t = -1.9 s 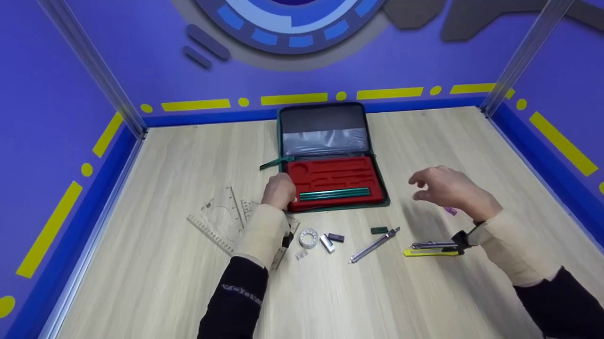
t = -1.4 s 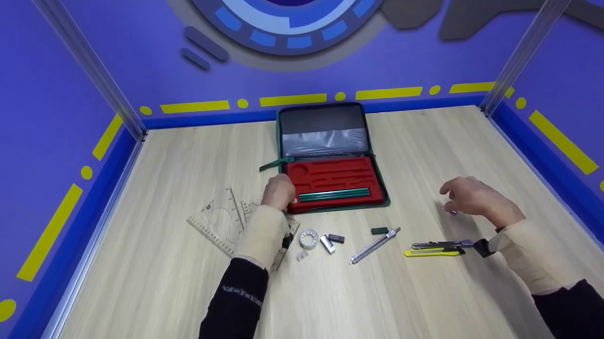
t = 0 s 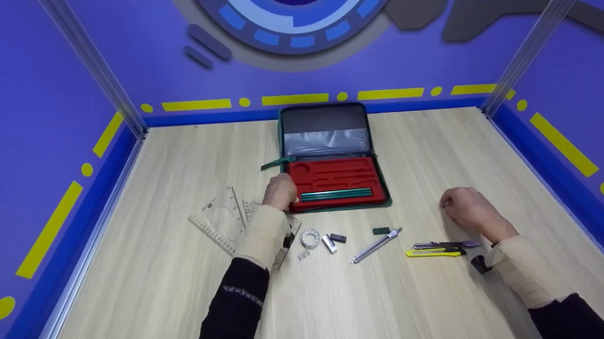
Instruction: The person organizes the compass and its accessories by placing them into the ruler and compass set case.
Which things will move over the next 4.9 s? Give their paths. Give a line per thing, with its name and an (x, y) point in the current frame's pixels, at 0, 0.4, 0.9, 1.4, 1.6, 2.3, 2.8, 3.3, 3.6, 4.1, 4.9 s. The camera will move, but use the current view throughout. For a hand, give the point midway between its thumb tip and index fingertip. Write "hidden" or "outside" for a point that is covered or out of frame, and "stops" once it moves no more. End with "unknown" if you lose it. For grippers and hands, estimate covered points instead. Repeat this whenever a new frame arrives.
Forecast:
small purple pencil sharpener: hidden (430, 193) (403, 179) (380, 170) (374, 173) hidden hidden hidden hidden (369, 183) (369, 183)
right hand: (445, 210) (431, 198) (405, 183) (382, 175) (377, 177) (371, 183) (370, 186) (369, 186) (372, 186) (396, 198) (449, 240)

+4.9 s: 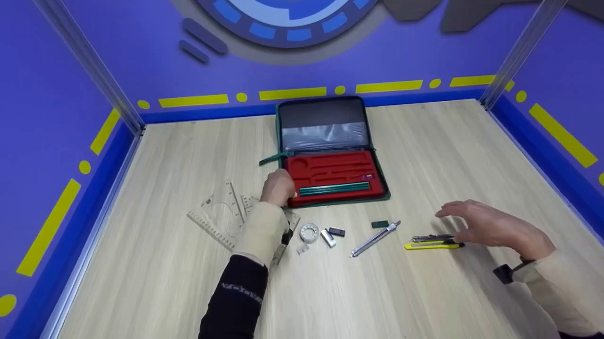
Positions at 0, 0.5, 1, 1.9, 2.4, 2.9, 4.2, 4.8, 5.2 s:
silver drawing compass: (434, 237) (434, 237) (438, 236) (433, 226) (438, 207) (409, 174) (343, 149) (332, 152) (330, 157)
right hand: (447, 232) (463, 236) (460, 236) (455, 235) (454, 223) (423, 193) (358, 160) (346, 161) (344, 167)

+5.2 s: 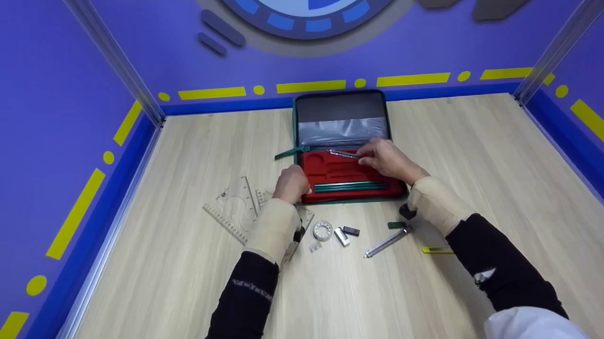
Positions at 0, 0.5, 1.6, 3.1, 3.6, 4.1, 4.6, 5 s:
silver drawing compass: (346, 154) (349, 157) (349, 165) (357, 169) stops
silver drawing compass: (389, 241) (389, 241) (389, 241) (389, 241) (389, 241) (375, 253) stops
right hand: (361, 164) (365, 164) (367, 167) (385, 219) (383, 250) stops

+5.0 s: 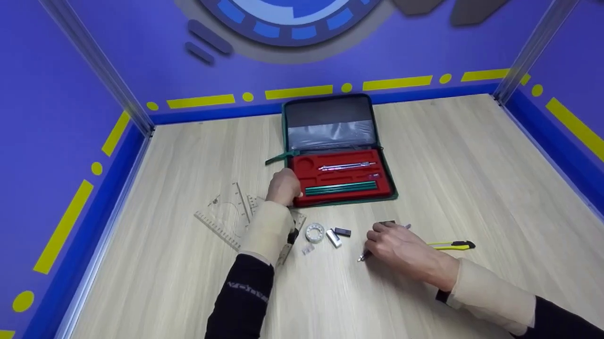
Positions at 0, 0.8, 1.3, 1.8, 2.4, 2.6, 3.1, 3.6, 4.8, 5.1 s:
silver drawing compass: (366, 253) (375, 235) (376, 169) (358, 153) (343, 156) (341, 157) (341, 164) (335, 169) (332, 175) (333, 175)
right hand: (377, 248) (382, 239) (375, 180) (359, 162) (345, 165) (345, 165) (343, 169) (340, 174) (340, 176) (345, 180)

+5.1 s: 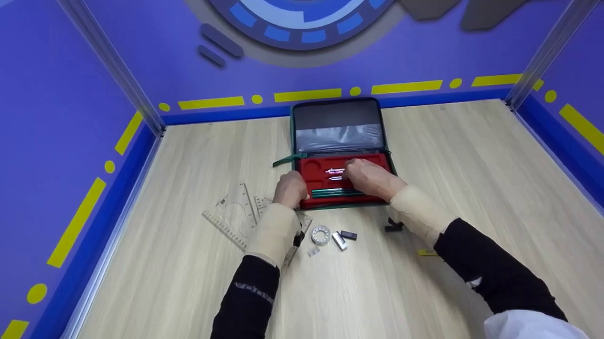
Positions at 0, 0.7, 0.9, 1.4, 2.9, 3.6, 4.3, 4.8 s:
silver drawing compass: (340, 178) (348, 177) (352, 177) stops
yellow utility knife: (428, 252) (428, 252) (428, 252) (428, 252) (436, 252) (439, 258) (424, 209) (397, 177)
right hand: (351, 183) (361, 177) (372, 180) (407, 206) (456, 255) (459, 258) (438, 211) (417, 180)

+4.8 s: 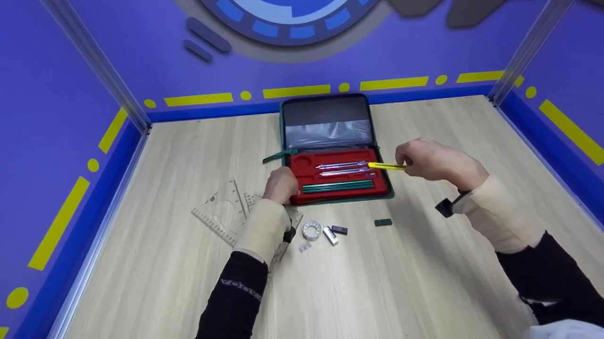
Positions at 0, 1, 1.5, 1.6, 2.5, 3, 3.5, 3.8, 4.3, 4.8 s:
yellow utility knife: (388, 167) (357, 144) (346, 146) (345, 146) (337, 152) (339, 154) stops
right hand: (405, 174) (375, 151) (364, 151) (362, 152) (351, 158) (352, 159) (355, 159) stops

